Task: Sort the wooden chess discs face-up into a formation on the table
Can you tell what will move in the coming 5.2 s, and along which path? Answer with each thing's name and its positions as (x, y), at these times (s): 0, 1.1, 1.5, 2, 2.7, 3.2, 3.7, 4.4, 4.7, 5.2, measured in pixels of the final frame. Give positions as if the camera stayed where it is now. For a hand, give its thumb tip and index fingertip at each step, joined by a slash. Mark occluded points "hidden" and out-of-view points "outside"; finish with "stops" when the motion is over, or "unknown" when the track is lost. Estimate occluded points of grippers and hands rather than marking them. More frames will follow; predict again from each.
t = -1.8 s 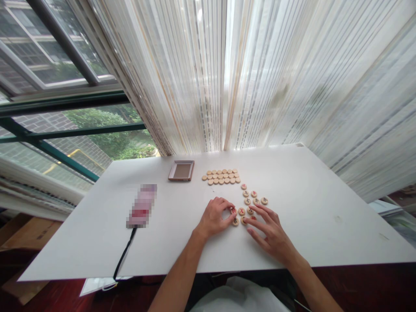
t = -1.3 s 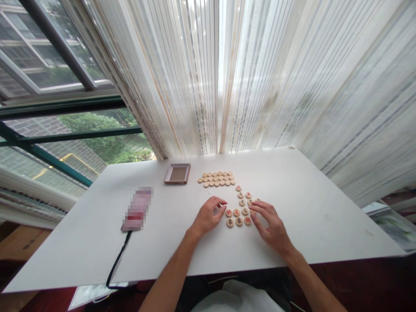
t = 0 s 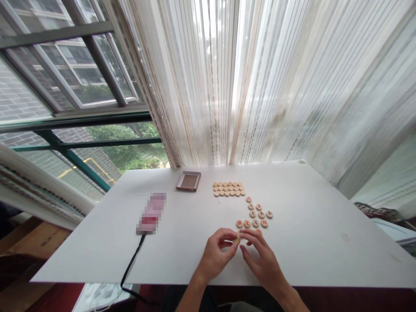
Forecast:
wooden chess disc with black character: (238, 237) (238, 245) (239, 246) (238, 242) (241, 245) (242, 246) (238, 243) (239, 244) (240, 245) (242, 249)
left hand: (239, 242)/(239, 238) (240, 245)/(240, 243) (241, 247)/(241, 243) (240, 246)/(240, 241) (244, 252)/(244, 243) (244, 252)/(245, 244) (241, 248)/(239, 246) (241, 249)/(241, 241) (243, 252)/(243, 244) (244, 255)/(245, 246)
right hand: (246, 247)/(241, 236) (243, 253)/(236, 241) (243, 254)/(241, 249) (244, 250)/(240, 243) (244, 248)/(241, 244) (245, 248)/(242, 244) (244, 252)/(239, 246) (245, 249)/(240, 242) (245, 248)/(241, 243) (246, 248)/(243, 245)

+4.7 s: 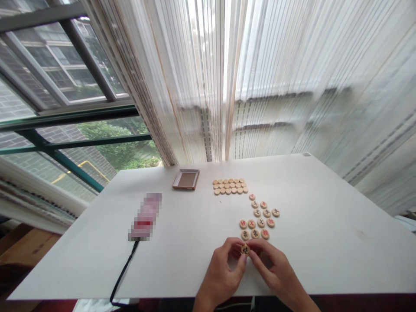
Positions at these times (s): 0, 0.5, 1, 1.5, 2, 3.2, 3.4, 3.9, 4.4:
left hand: (248, 257)/(248, 247) (250, 260)/(250, 250) (246, 252)/(246, 249) (243, 252)/(243, 248) (250, 264)/(250, 254) (249, 258)/(246, 250) (249, 259)/(248, 251) (241, 247)/(245, 249) (247, 253)/(245, 251)
right hand: (251, 252)/(246, 246) (252, 252)/(248, 249) (250, 258)/(247, 251) (250, 257)/(245, 250) (249, 253)/(248, 255) (251, 252)/(247, 250) (250, 252)/(248, 253) stops

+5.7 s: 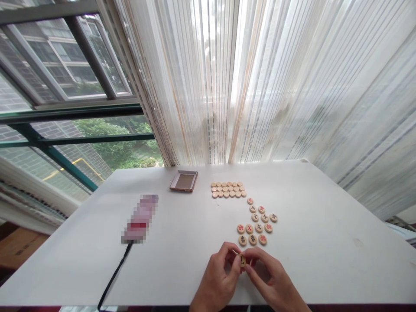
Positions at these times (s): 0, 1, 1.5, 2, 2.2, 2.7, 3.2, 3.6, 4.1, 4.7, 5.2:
wooden chess disc with black character: (242, 260) (241, 256) (241, 258) (241, 258) (241, 257) (238, 241) (238, 198) (243, 200) stops
left hand: (242, 257)/(243, 257) (243, 260)/(243, 254) (241, 257)/(243, 254) (239, 255)/(243, 254) (244, 261)/(244, 253) (238, 236)/(238, 235) (244, 196)/(239, 194) (242, 198)/(241, 196) (245, 202)/(243, 199) (245, 203)/(246, 198) (244, 205)/(246, 200)
right hand: (247, 267)/(242, 260) (248, 264)/(242, 256) (247, 263)/(242, 254) (247, 262)/(241, 256) (248, 260)/(243, 255) (262, 236)/(257, 232) (255, 184)/(253, 184) (250, 203)/(245, 197) (248, 204)/(243, 200) (249, 202)/(246, 201) (251, 197)/(248, 199)

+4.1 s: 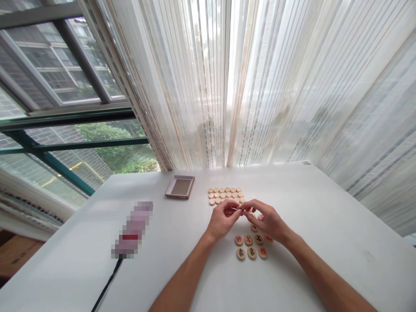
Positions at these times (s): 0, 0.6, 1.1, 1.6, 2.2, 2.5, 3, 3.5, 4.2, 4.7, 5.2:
left hand: (243, 211)/(241, 206) (243, 212)/(244, 206) (243, 214)/(244, 208) (244, 215)/(245, 215) (242, 212)/(245, 210) (242, 212)/(245, 211) (242, 212)/(245, 212) (241, 212)/(243, 212) (211, 192)/(215, 190) (207, 192)/(211, 191) (221, 195)/(222, 191)
right hand: (247, 213)/(241, 208) (248, 211)/(244, 209) (249, 205)/(247, 206) (255, 204)/(251, 202) (259, 209)/(249, 209) (260, 209)/(249, 210) (259, 210)/(249, 210) (260, 210)/(250, 210) (258, 207)/(251, 205) (258, 205)/(251, 204) (258, 203)/(251, 200)

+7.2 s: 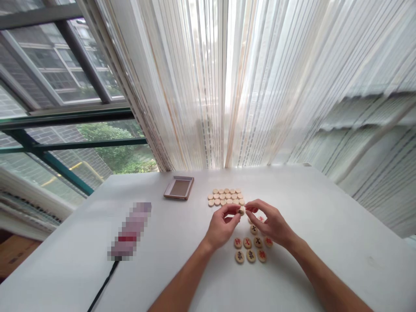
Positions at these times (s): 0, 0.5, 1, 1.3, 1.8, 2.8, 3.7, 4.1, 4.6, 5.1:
left hand: (242, 215)/(241, 208) (245, 218)/(245, 209) (243, 218)/(245, 208) (243, 216)/(241, 209) (236, 208)/(234, 203) (245, 218)/(244, 211) (239, 210)/(236, 207) (241, 214)/(238, 210) (243, 217)/(244, 210) (244, 222)/(246, 213)
right hand: (249, 214)/(246, 211) (247, 214)/(247, 215) (248, 215)/(245, 213) (249, 212)/(246, 211) (257, 204)/(253, 201) (244, 213)/(242, 213) (257, 204)/(254, 202) (254, 207)/(250, 206) (246, 215)/(246, 216) (246, 214)/(247, 217)

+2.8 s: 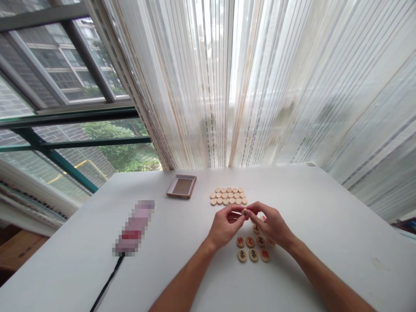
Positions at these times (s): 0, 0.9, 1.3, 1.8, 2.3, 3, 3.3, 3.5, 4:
wooden chess disc with black character: (244, 212) (240, 208) (242, 212) (245, 212) (245, 215) (242, 215) (241, 216) (237, 212) (236, 210)
left hand: (248, 216)/(247, 210) (242, 209)/(239, 206) (244, 213)/(241, 209) (246, 215)/(247, 208) (247, 221)/(249, 212) (244, 220)/(246, 217) (241, 219)/(241, 218) (237, 215)/(238, 214) (236, 213)/(239, 213)
right hand: (248, 212)/(245, 212) (260, 203)/(257, 201) (257, 206)/(253, 205) (249, 214)/(249, 214) (249, 213)/(250, 216) (259, 203)/(257, 205) stops

